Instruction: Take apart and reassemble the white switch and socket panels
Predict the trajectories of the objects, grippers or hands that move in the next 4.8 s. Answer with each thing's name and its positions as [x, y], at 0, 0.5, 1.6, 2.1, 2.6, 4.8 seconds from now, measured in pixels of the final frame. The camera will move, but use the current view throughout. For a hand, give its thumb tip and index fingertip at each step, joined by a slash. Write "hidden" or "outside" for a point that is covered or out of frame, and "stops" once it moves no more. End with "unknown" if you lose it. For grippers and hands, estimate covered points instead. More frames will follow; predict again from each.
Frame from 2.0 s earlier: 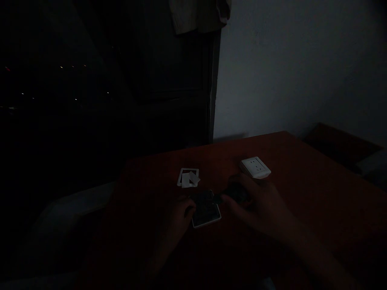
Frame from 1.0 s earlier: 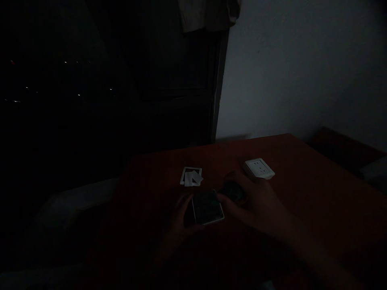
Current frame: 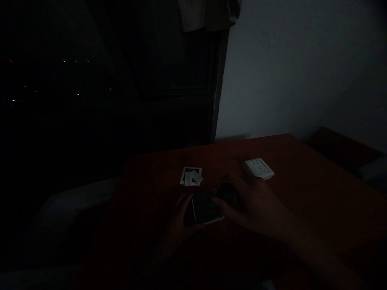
green-handled screwdriver: [226, 193] [231, 199] [202, 182] [201, 185] [200, 188] [202, 178]
left hand: [201, 222]/[195, 194] [202, 222]/[195, 194] [203, 226]/[195, 192] [203, 225]/[193, 192] [201, 223]/[193, 192] [196, 209]/[195, 198]
right hand: [217, 200]/[221, 190] [228, 208]/[225, 195] [193, 183]/[194, 175] [195, 190]/[195, 180] [195, 191]/[187, 179] [198, 185]/[191, 163]

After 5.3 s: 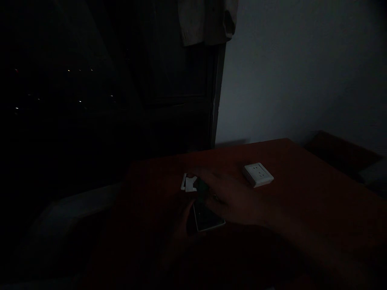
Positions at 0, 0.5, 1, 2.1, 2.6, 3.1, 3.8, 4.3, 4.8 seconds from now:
green-handled screwdriver: [202, 189] [202, 189] [204, 186] [200, 186] [201, 187] [205, 188] [213, 187] [222, 185] [223, 184]
right hand: [203, 195]/[187, 172] [202, 197]/[188, 179] [197, 191]/[192, 175] [200, 195]/[188, 172] [200, 195]/[188, 177] [203, 196]/[191, 180] [201, 188]/[212, 182] [235, 185]/[230, 187] [229, 191]/[221, 189]

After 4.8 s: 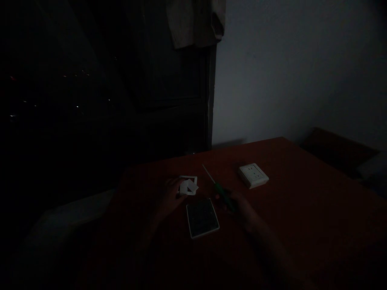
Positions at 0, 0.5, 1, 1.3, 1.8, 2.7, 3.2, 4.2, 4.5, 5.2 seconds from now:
green-handled screwdriver: [218, 188] [216, 189] [220, 193] [218, 196] [207, 202] [205, 197] [196, 177] [222, 202] [217, 203] [217, 203]
white switch rocker: [184, 188] [191, 201] [198, 215] stops
white switch rocker: [192, 186] [192, 186] [192, 186] [192, 186] [192, 186] [192, 186] [190, 184] [211, 212] [209, 213] [208, 214]
left hand: [184, 195]/[187, 180] [192, 211]/[194, 190] [196, 229]/[199, 204] [197, 222]/[196, 200] [196, 215]/[196, 202] [197, 215]/[195, 202] [199, 220]/[195, 203] [200, 221]/[195, 203] [200, 220]/[196, 202] [206, 216]/[199, 200]
right hand: [225, 194]/[216, 192] [222, 195]/[216, 191] [217, 203]/[215, 200] [212, 203]/[215, 205] [202, 213]/[204, 198] [201, 203]/[203, 192] [195, 184]/[196, 180] [214, 211]/[218, 216] [211, 213]/[216, 216] [211, 211]/[212, 213]

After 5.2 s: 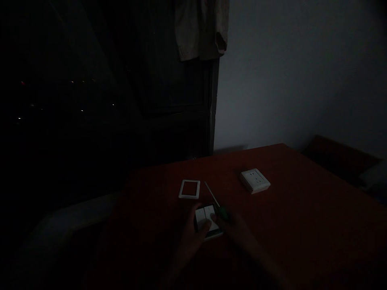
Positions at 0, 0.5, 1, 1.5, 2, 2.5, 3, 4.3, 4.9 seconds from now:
green-handled screwdriver: [220, 207] [218, 206] [219, 207] [219, 207] [226, 204] [227, 205] [227, 205] [222, 209] [257, 209]
square switch base with dark interior: [208, 222] [209, 221] [208, 221] [209, 223] [207, 222] [207, 222] [207, 222] [208, 223] [232, 192]
white switch rocker: [201, 220] [202, 219] [202, 219] [202, 220] [201, 219] [201, 219] [201, 219] [203, 220] [228, 190]
white switch rocker: [211, 217] [211, 217] [211, 217] [211, 217] [210, 218] [210, 218] [210, 218] [212, 218] [235, 188]
white square switch frame: [189, 189] [189, 189] [189, 189] [189, 189] [190, 189] [188, 189] [205, 216] [208, 220] [232, 189]
left hand: [209, 219]/[202, 204] [210, 220]/[202, 205] [209, 220]/[202, 204] [210, 220]/[204, 205] [188, 197]/[187, 180] [188, 200]/[188, 180] [204, 231]/[199, 199] [205, 240]/[201, 206] [235, 205]/[227, 180]
right hand: [214, 215]/[215, 218] [212, 214]/[213, 215] [213, 215]/[214, 217] [212, 211]/[214, 215] [221, 210]/[221, 218] [221, 211]/[222, 219] [221, 211]/[223, 220] [218, 216]/[216, 207] [261, 213]/[254, 210]

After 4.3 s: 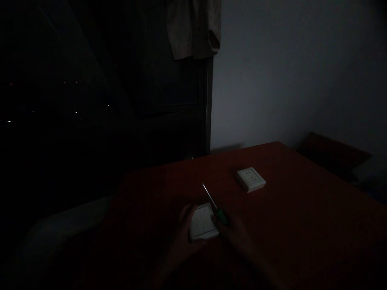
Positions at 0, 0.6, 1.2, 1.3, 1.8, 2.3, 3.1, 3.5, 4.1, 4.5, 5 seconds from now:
green-handled screwdriver: [218, 210] [252, 209] [271, 209] [270, 212] [252, 197] [250, 198] [250, 195] stops
square switch base with dark interior: [204, 225] [228, 192] [235, 185] [235, 185] [233, 188] stops
white switch rocker: [199, 222] [224, 190] [231, 182] stops
white switch rocker: [208, 219] [231, 188] [238, 181] stops
white square switch frame: [204, 222] [228, 189] [234, 182] stops
left hand: [201, 242]/[198, 207] [231, 205]/[224, 180] [238, 196]/[230, 174] [239, 196]/[229, 173] [203, 197]/[202, 183] [202, 213]/[203, 197] [206, 217]/[208, 201] [207, 216]/[209, 204] [203, 218]/[203, 206] [202, 214]/[203, 206] [202, 211]/[204, 207]
right hand: [214, 217]/[212, 208] [257, 213]/[250, 210] [280, 219]/[271, 207] [280, 219]/[269, 206] [259, 200]/[249, 194] [258, 200]/[249, 192] [254, 204]/[245, 195] [206, 211]/[201, 210] [201, 220]/[203, 215] [202, 215]/[206, 211] [202, 212]/[204, 210]

